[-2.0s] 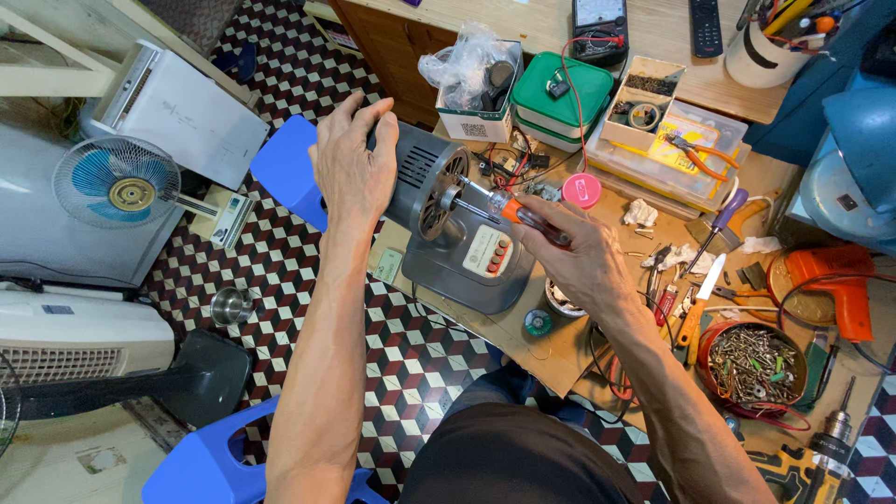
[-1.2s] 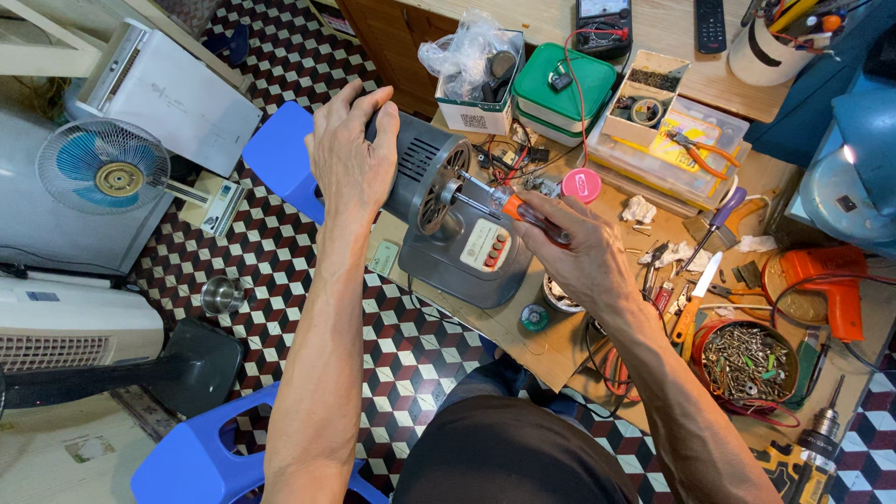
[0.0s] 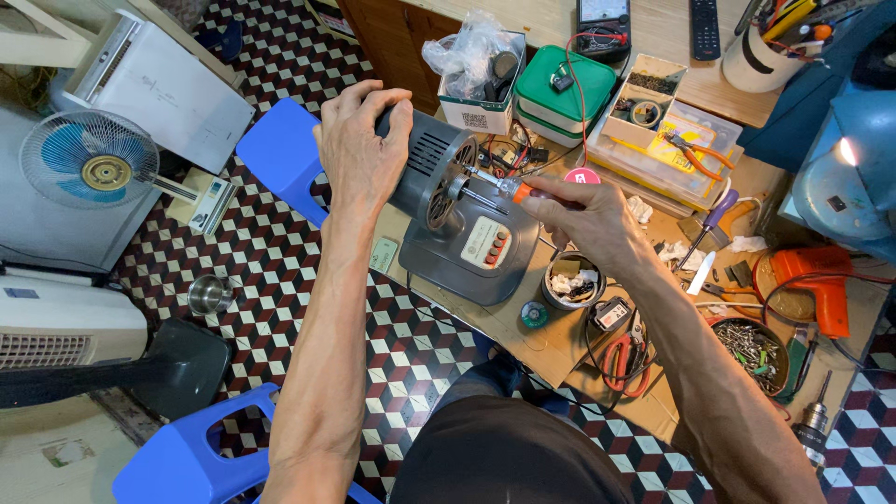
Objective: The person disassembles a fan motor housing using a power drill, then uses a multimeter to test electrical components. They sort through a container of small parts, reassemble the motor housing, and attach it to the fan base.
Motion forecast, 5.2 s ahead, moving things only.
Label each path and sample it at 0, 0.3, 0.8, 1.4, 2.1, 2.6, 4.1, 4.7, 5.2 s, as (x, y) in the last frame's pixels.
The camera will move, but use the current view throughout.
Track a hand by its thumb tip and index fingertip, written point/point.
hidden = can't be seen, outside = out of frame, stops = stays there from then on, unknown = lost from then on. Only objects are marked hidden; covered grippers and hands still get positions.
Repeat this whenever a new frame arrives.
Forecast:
orange-handled screwdriver: (521, 192) (522, 194) (504, 239) (497, 243) (503, 238) (653, 302) (707, 336) stops
gray table fan body without blades: (437, 202) (437, 200) (438, 199) (435, 200) (440, 203) hidden (439, 220) stops
black power cord: (437, 315) (437, 315) (437, 315) (437, 315) (437, 315) (437, 315) (574, 418) (620, 434) (637, 401)
right hand: (529, 204)/(524, 184) (532, 200)/(525, 186) (509, 261)/(513, 232) (502, 264)/(506, 234) (508, 249)/(508, 230) (650, 309)/(647, 307) (589, 427)/(613, 418) (669, 435)/(657, 420) (862, 363)/(827, 338)

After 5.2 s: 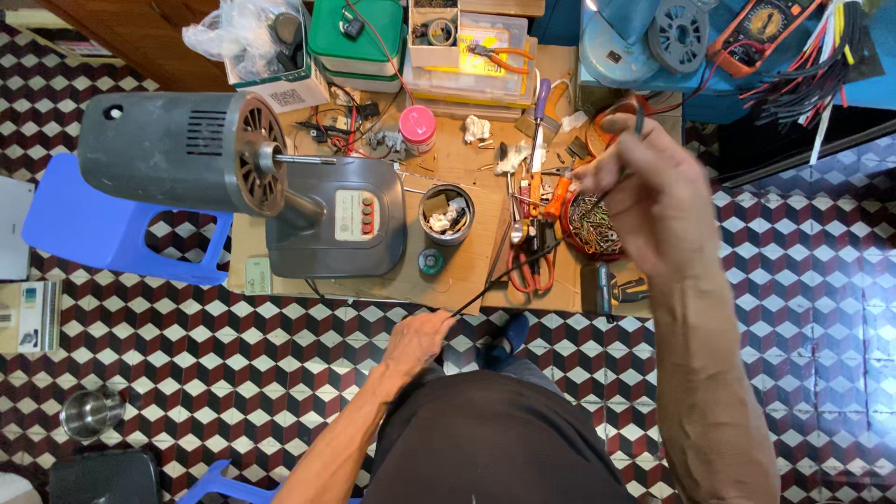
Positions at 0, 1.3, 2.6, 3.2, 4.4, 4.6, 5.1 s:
black power cord: (511, 269) (423, 349) (452, 254) (480, 209) hidden hidden hidden
left hand: (448, 318)/(446, 314) (371, 302)/(387, 282) (305, 273)/(329, 281) (398, 182)/(393, 160) (627, 306)/(651, 335) (688, 393)/(697, 431) (698, 414)/(672, 425)
right hand: (623, 146)/(600, 141) (487, 371)/(489, 355) (625, 239)/(619, 237) (536, 291)/(540, 284) (628, 367)/(667, 347) (673, 438)/(659, 415) (710, 480)/(691, 457)

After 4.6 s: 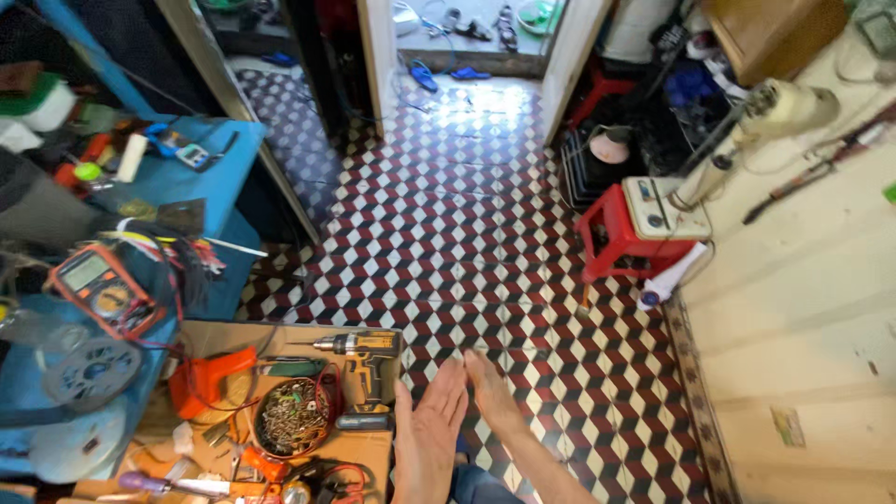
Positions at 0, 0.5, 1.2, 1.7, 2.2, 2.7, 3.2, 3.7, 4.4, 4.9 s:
light gray motor cover with green sticker: (49, 217) (49, 217) (49, 217) (49, 217) (49, 217) (49, 217) (49, 217) (56, 200) (25, 158) (33, 174)
left hand: (397, 377)/(442, 356) (448, 328)/(463, 345) (370, 245)/(383, 249) (309, 239)/(312, 242) (271, 230)/(285, 224) (190, 197)/(162, 205) (158, 211)/(111, 225) (76, 195)/(44, 216) (43, 161)/(6, 174) (35, 202)/(23, 224)
right hand: (463, 358)/(452, 359) (500, 323)/(488, 330) (407, 192)/(402, 211) (297, 184)/(302, 208) (252, 177)/(263, 200) (206, 174)/(215, 193) (44, 120)/(37, 124) (37, 160)/(9, 165) (12, 106)/(6, 111) (5, 109)/(3, 114)

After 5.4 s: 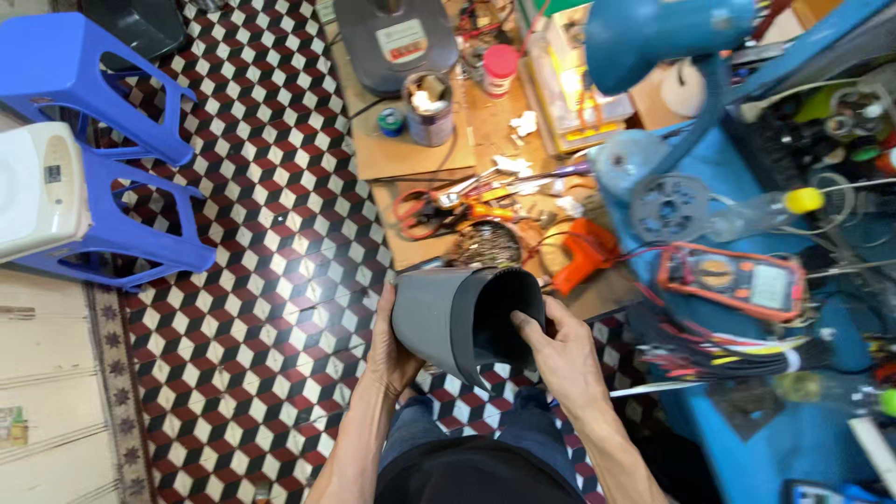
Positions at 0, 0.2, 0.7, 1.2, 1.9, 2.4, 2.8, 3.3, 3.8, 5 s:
light gray motor cover with green sticker: (437, 319) (378, 305) (405, 274) (361, 217) (362, 219) (336, 192) (361, 197) (395, 217) (406, 222) (408, 248)
dark gray motor cover: (497, 322) (421, 310) (447, 304) (399, 209) (375, 207) (358, 185) (378, 201) (438, 221) (443, 233) (426, 265)
left hand: (386, 283)/(432, 278) (335, 277)/(385, 274) (403, 289)/(361, 216) (306, 205)/(344, 207) (318, 205)/(358, 215) (316, 182)/(358, 204) (343, 177)/(380, 202) (366, 210)/(376, 203) (391, 200)/(408, 210) (408, 220)/(423, 259)
right hand: (518, 313)/(517, 307) (451, 307)/(454, 307) (418, 278)/(419, 257) (533, 252)/(519, 248) (458, 305)/(463, 319) (383, 207)/(400, 192) (408, 231)/(423, 212) (437, 234)/(473, 241) (443, 251)/(486, 263) (384, 277)/(432, 271)

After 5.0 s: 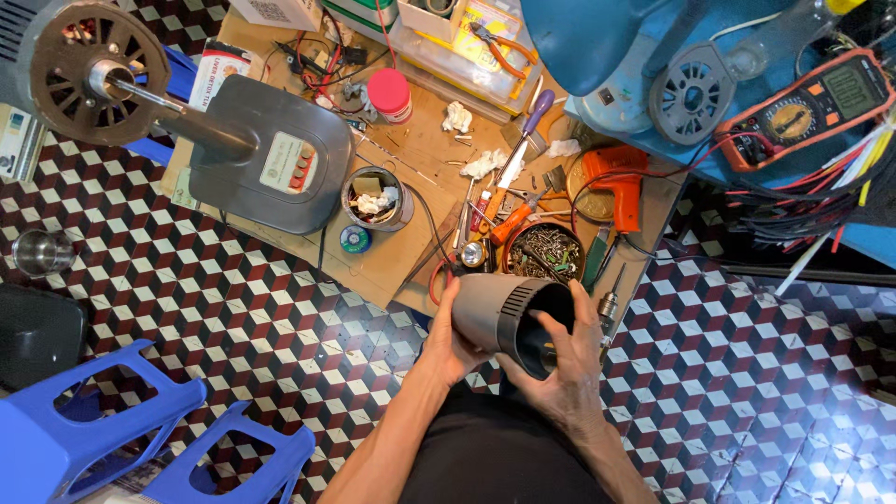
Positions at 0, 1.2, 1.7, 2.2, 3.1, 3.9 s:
light gray motor cover with green sticker: (490, 314) (381, 321) (317, 338) (343, 355) (469, 351) (483, 281)
dark gray motor cover: (539, 325) (411, 328) (427, 369) (395, 387) (502, 385) (487, 272)
left hand: (448, 279)/(484, 290) (344, 300)/(376, 294) (263, 337)/(303, 314) (301, 349)/(347, 328) (422, 318)/(468, 312) (436, 246)/(487, 233)
right hand: (501, 358)/(536, 315) (386, 375)/(402, 372) (427, 410)/(455, 416) (404, 445)/(425, 441) (444, 420)/(467, 414) (637, 168)/(674, 133)

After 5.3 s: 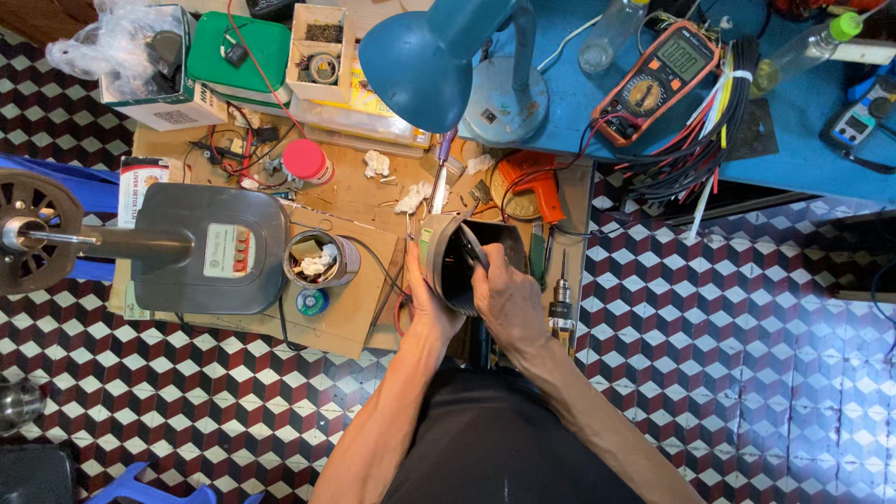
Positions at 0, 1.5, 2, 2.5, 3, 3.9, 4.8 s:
light gray motor cover with green sticker: (455, 262) (828, 108) (836, 67) stops
dark gray motor cover: (483, 263) outside outside outside stops
round gray slotted motor plate: (475, 248) outside outside stops
orange digital multimeter: (655, 84) (655, 84) (655, 84) (668, 64) (639, 102) (581, 58) (593, 81)
bundle of black, red and white sleeving: (704, 143) (704, 143) (717, 91) (771, 69) stops
left hand: (406, 244)/(454, 230) (726, 195)/(702, 156) (707, 129)/(703, 107) (661, 120)/(631, 65) (647, 145)/(591, 115) (594, 100)/(543, 73) (574, 272)/(546, 244)
right hand: (478, 266)/(487, 258) (883, 124)/outside (880, 77)/outside (801, 170)/(851, 127) (728, 199)/(743, 165) (695, 59)/(699, 51) (705, 106)/(724, 60)

